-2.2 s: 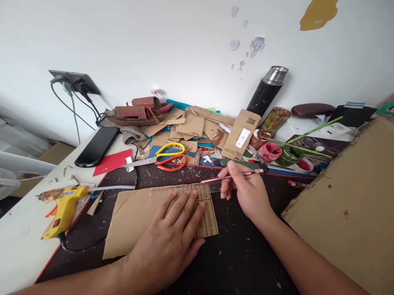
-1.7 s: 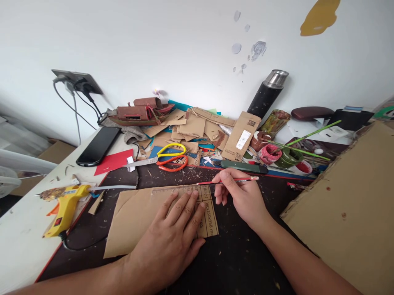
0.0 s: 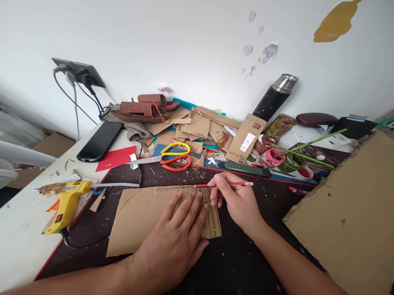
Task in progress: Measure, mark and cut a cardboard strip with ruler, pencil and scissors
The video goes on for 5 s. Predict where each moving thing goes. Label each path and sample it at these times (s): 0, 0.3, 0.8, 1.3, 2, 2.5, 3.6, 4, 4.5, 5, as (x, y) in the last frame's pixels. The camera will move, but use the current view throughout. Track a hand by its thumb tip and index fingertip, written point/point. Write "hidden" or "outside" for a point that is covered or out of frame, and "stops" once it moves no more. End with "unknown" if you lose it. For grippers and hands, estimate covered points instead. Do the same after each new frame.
red pencil: (223, 184) (224, 185) (223, 184) (222, 184) (223, 185) (227, 182) (241, 177) (241, 177) (240, 177) (233, 184)
right hand: (215, 173)/(209, 187) (216, 173)/(210, 187) (213, 173)/(208, 187) (213, 173)/(207, 186) (213, 173)/(209, 187) (220, 171)/(213, 185) (236, 163)/(226, 177) (236, 163)/(225, 176) (235, 163)/(225, 177) (226, 170)/(217, 184)

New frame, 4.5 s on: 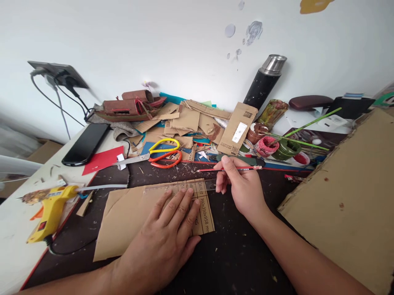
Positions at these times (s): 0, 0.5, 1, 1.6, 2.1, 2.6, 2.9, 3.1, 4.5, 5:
red pencil: (229, 169) (222, 176) (213, 179) (212, 180) (211, 180) (212, 179) (212, 180) (212, 179) (227, 171) (227, 171)
clear plastic ruler: (181, 188) (181, 190) (181, 191) (181, 191) (180, 191) (181, 191) (181, 191) (180, 191) (180, 191) (183, 197)
right hand: (222, 154)/(215, 170) (212, 162)/(207, 178) (201, 170)/(198, 184) (199, 170)/(197, 185) (198, 170)/(196, 183) (200, 170)/(198, 184) (199, 170)/(197, 184) (199, 170)/(197, 183) (218, 158)/(213, 172) (220, 158)/(214, 172)

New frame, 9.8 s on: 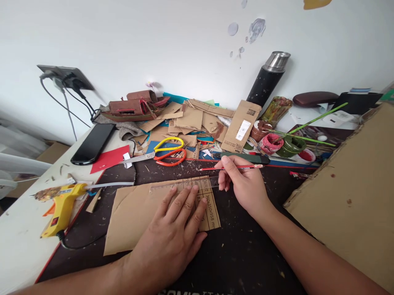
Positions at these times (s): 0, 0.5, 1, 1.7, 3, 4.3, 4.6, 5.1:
red pencil: (231, 167) (230, 168) (230, 169) (229, 169) (218, 177) stops
right hand: (222, 154)/(217, 170) (221, 155)/(217, 171) (221, 155)/(215, 170) (220, 156)/(215, 171) (207, 167)/(203, 181) stops

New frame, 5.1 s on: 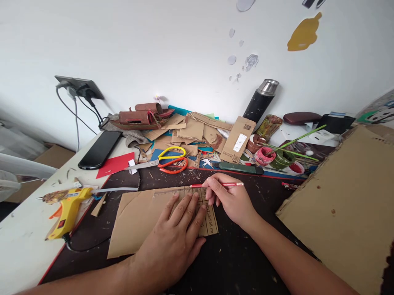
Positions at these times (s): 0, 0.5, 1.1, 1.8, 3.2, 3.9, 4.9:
red pencil: (217, 185) (221, 183) (228, 179) stops
clear plastic ruler: (186, 193) (186, 194) (192, 215) (193, 226) (190, 226) (195, 235) (203, 239)
left hand: (208, 236)/(208, 206) (208, 236)/(207, 208) (207, 237)/(211, 224) (206, 233)/(210, 220) (192, 228)/(205, 220) (205, 263)/(216, 250) (203, 245)/(215, 237)
right hand: (207, 176)/(203, 189) (213, 173)/(207, 184) (220, 166)/(215, 180) stops

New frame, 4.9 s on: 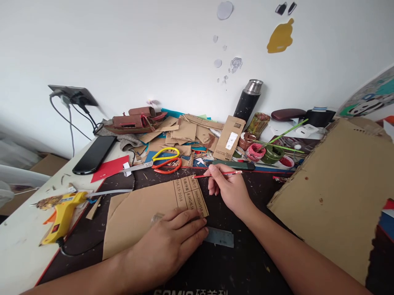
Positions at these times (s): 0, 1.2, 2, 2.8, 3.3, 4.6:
clear plastic ruler: (193, 230) (184, 225) (182, 226) (192, 234) stops
rectangular cardboard piece with printed end: (155, 215) (155, 213) (155, 213) (162, 205) (164, 212) (173, 236)
left hand: (197, 240)/(209, 232) (195, 230)/(207, 211) (202, 231)/(208, 219) (163, 228)/(168, 190) (178, 225)/(174, 191) (198, 275)/(216, 270)

